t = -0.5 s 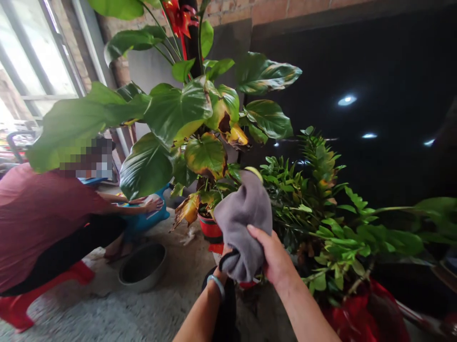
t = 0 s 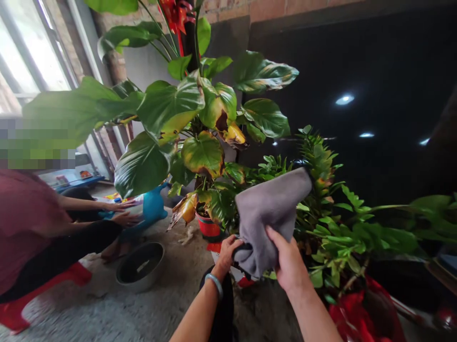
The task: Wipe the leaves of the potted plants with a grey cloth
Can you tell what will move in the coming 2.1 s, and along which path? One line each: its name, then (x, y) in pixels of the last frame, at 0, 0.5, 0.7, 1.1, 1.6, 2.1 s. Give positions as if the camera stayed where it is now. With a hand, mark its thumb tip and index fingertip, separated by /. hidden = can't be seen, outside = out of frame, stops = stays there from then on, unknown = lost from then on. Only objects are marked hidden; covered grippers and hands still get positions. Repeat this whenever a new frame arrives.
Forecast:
grey cloth: (266, 219) (290, 223) (283, 266) (327, 234) (293, 232) (277, 231)
right hand: (264, 230)/(264, 229) (290, 233)/(291, 231) (282, 255)/(281, 258) (320, 243)/(318, 239) (291, 237)/(289, 236) (282, 229)/(278, 227)

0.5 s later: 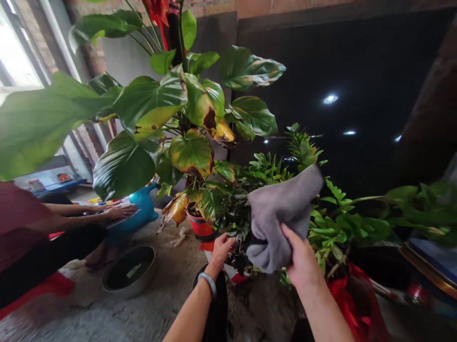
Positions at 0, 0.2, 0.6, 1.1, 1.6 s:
grey cloth: (278, 219) (272, 260) (312, 227) (281, 227) (266, 226)
right hand: (278, 228)/(279, 226) (271, 249)/(270, 253) (306, 235)/(304, 232) (279, 232)/(278, 231) (271, 224)/(267, 223)

